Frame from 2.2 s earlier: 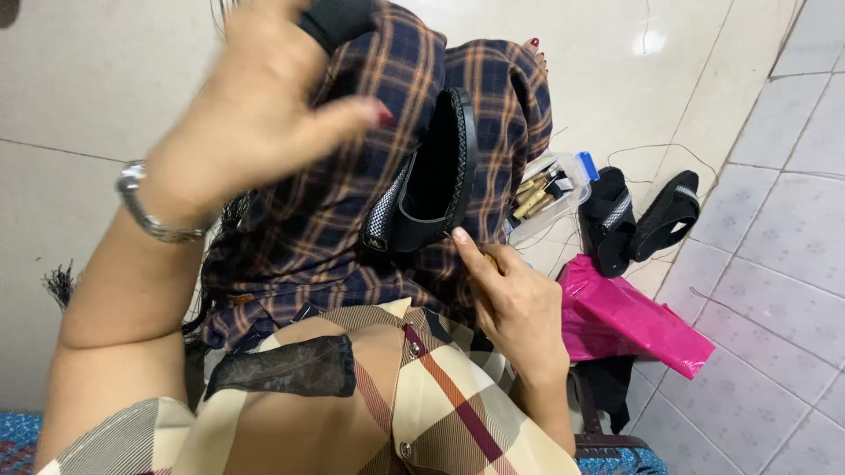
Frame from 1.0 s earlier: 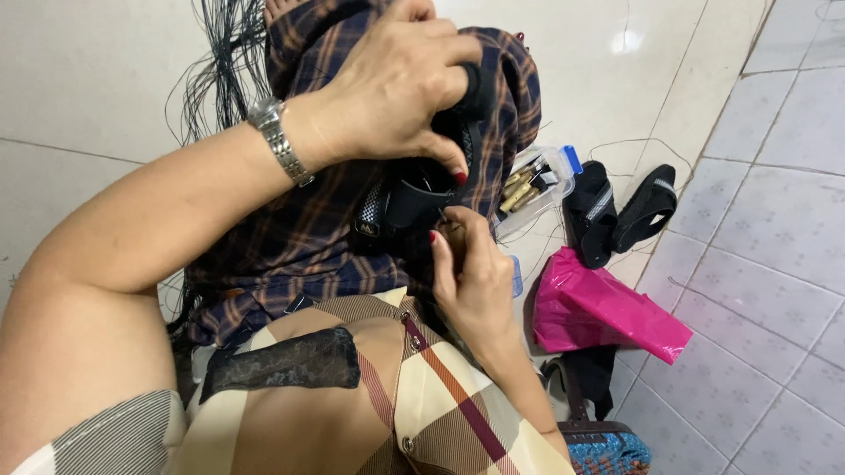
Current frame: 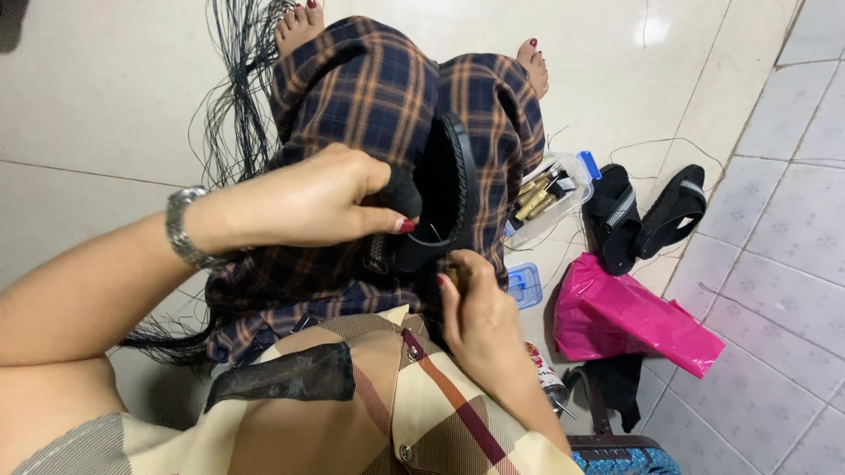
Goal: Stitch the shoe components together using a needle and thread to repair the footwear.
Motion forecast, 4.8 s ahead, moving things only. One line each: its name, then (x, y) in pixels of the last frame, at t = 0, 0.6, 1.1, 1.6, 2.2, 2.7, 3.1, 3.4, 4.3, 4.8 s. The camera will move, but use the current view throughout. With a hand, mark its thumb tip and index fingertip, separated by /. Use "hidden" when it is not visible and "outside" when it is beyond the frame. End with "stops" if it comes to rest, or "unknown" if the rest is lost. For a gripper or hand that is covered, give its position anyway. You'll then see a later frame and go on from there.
wooden-handled stitching awl: (457, 276) (487, 298) (502, 256) (511, 277) (573, 288) (499, 272) (497, 261) (482, 264) (485, 267) (451, 271)
black sandal with mesh strap: (436, 202) (436, 202) (426, 185) (428, 196) (420, 203) (420, 203) (420, 203) (420, 203) (421, 206) (424, 198)
black stitching thread: (426, 232) (439, 272) (459, 244) (465, 256) (488, 250) hidden hidden hidden hidden (417, 217)
left hand: (407, 230)/(359, 228) (405, 225)/(415, 168) (420, 238)/(409, 172) (402, 250)/(396, 192) (318, 175)/(315, 157) (351, 217)/(350, 218) (432, 194)/(453, 211) (398, 153)/(358, 201) (468, 199)/(440, 133) (384, 201)/(355, 184)
right hand: (444, 285)/(460, 255) (455, 293)/(466, 272) (464, 261)/(466, 253) (506, 281)/(495, 248) (612, 283)/(603, 254) (489, 260)/(498, 227) (454, 238)/(458, 246) (461, 254)/(457, 229) (462, 293)/(462, 231) (441, 279)/(450, 249)

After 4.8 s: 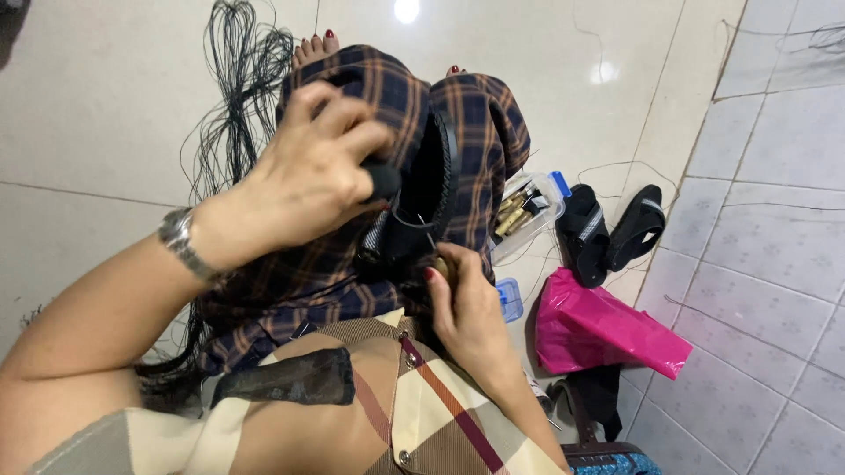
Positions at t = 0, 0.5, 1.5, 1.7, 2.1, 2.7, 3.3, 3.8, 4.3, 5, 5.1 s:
wooden-handled stitching awl: (442, 267) (437, 266) (513, 287) (446, 304) (456, 272) (530, 279) (511, 287) (501, 280) (583, 244) (513, 270) (497, 266)
black stitching thread: (411, 215) (409, 211) (465, 243) (413, 212) (412, 221) (473, 238) (463, 231) (455, 232) (500, 232) (460, 235) (454, 234)
left hand: (381, 200)/(353, 185) (392, 212)/(383, 211) (392, 209)/(403, 192) (393, 210)/(382, 203) (393, 221)/(370, 213) (388, 211)/(379, 206) (361, 197)/(374, 181) (358, 200)/(370, 186) (364, 196)/(379, 183) (365, 182)/(379, 164) (355, 172)/(370, 157)
right hand: (434, 274)/(441, 247) (420, 264)/(432, 245) (478, 271)/(491, 255) (431, 291)/(431, 286) (466, 253)/(458, 238) (515, 249)/(516, 253) (472, 259)/(482, 232) (486, 264)/(475, 237) (567, 262)/(572, 229) (476, 243)/(477, 230) (466, 244)/(469, 230)

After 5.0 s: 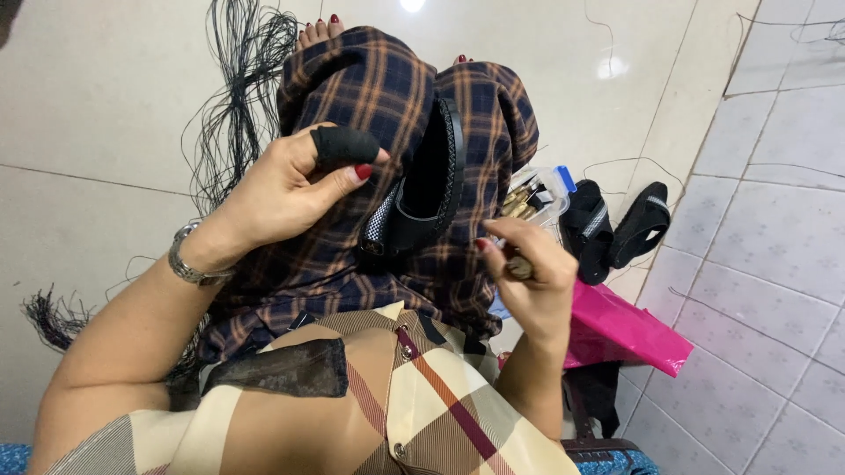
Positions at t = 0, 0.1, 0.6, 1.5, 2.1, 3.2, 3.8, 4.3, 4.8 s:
wooden-handled stitching awl: (518, 267) (501, 262) (496, 285) (476, 290) (480, 280) (472, 271) (456, 257) (778, 387) (480, 266)
black stitching thread: (465, 230) (458, 229) (446, 244) (446, 244) (449, 236) (451, 230) (447, 232) (309, 156) (361, 194)
left hand: (368, 174)/(383, 155) (359, 163)/(374, 149) (370, 171)/(378, 155) (371, 172)/(376, 158) (369, 177)/(377, 157) (371, 177)/(375, 158) (372, 172)/(376, 154) (104, 42)/outside (347, 123)/(322, 101)
right hand: (480, 238)/(482, 225) (470, 239)/(473, 224) (454, 290)/(458, 290) (462, 277)/(452, 256) (475, 278)/(462, 245) (458, 257)/(459, 232) (454, 247)/(451, 230) outside/(844, 397) (451, 251)/(458, 219)

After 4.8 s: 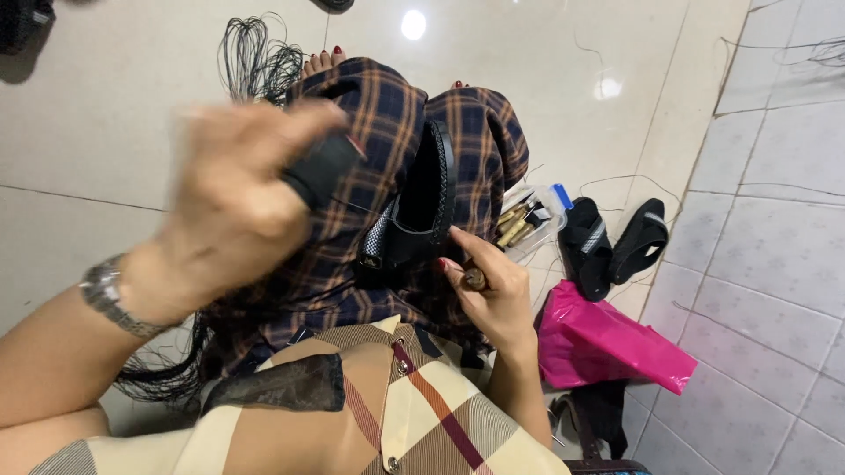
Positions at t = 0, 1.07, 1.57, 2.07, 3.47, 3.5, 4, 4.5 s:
wooden-handled stitching awl: (473, 278) (469, 263) (476, 269) (464, 264) (456, 256) (456, 256) (445, 267) (515, 347)
black sandal with mesh strap: (416, 207) (416, 207) (412, 213) (418, 212) (416, 190) (416, 190) (416, 190) (422, 208)
black stitching thread: (358, 207) hidden hidden hidden hidden hidden (417, 232) (458, 282)
right hand: (446, 264)/(452, 234) (468, 284)/(451, 247) (470, 285)/(448, 243) (462, 292)/(453, 237) (454, 327)/(457, 300) (453, 326)/(456, 299) (433, 271)/(443, 252) (506, 341)/(488, 307)

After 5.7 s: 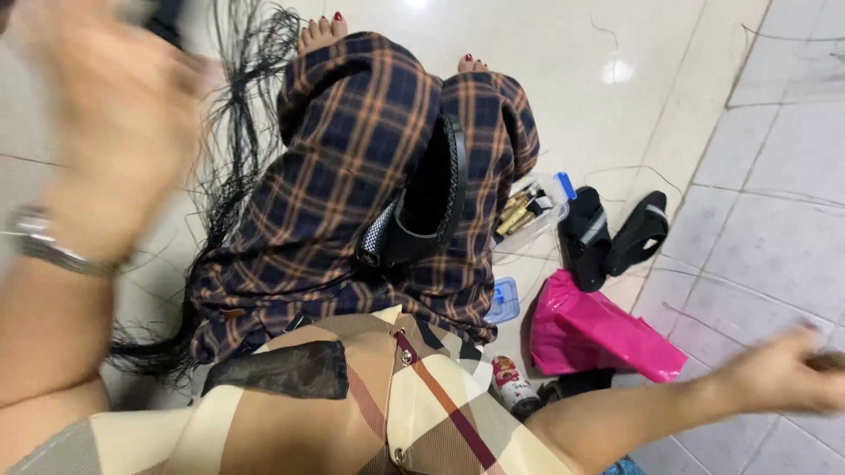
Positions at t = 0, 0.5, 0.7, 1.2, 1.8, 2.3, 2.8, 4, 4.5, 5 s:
wooden-handled stitching awl: (825, 362) (499, 266) (494, 265) (484, 267) (478, 261) (456, 265) (449, 268) (500, 267) (584, 276) (498, 281)
black stitching thread: (310, 177) (441, 256) (444, 241) hidden hidden hidden (437, 241) (429, 217) (502, 242) hidden
left hand: (205, 77)/(189, 28) (419, 245)/(380, 249) (450, 160)/(462, 187) (383, 107)/(350, 48) (472, 198)/(451, 140) (456, 202)/(444, 148) (415, 237)/(435, 228) (409, 205)/(425, 192) (315, 164)/(322, 153) (369, 234)/(338, 237)
right hand: (769, 310)/(810, 297) (459, 241)/(459, 245) (454, 239)/(456, 243) (477, 275)/(456, 238) (468, 285)/(468, 228) (445, 265)/(457, 240) (437, 266)/(451, 244) (478, 259)/(485, 251) (595, 272)/(589, 272) (473, 263)/(482, 230)

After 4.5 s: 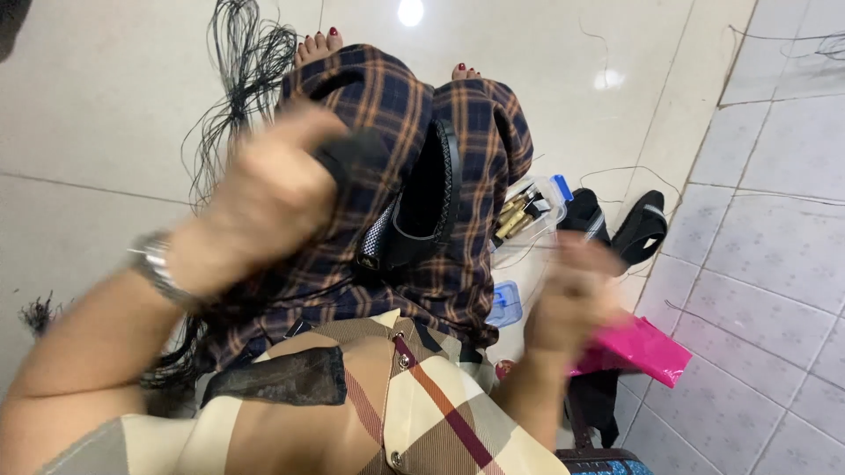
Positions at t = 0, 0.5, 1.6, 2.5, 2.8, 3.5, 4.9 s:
wooden-handled stitching awl: (578, 274) (493, 281) (492, 263) (480, 273) (484, 275) (458, 259) (478, 299)
black sandal with mesh strap: (419, 205) (419, 205) (421, 207) (420, 208) (431, 207) (429, 195) (438, 208)
black stitching thread: (496, 243) hidden hidden hidden hidden (426, 227) (453, 259)
left hand: (310, 171)/(317, 161) (365, 239)/(334, 242) (437, 218)/(416, 175) (456, 207)/(428, 147) (430, 221)/(414, 159) (416, 234)/(398, 235) (437, 255)/(428, 200)
right hand: (590, 271)/(583, 271) (468, 265)/(476, 232) (475, 277)/(459, 233) (459, 265)/(454, 233) (464, 271)/(467, 244) (448, 265)/(454, 246) (453, 275)/(454, 265)

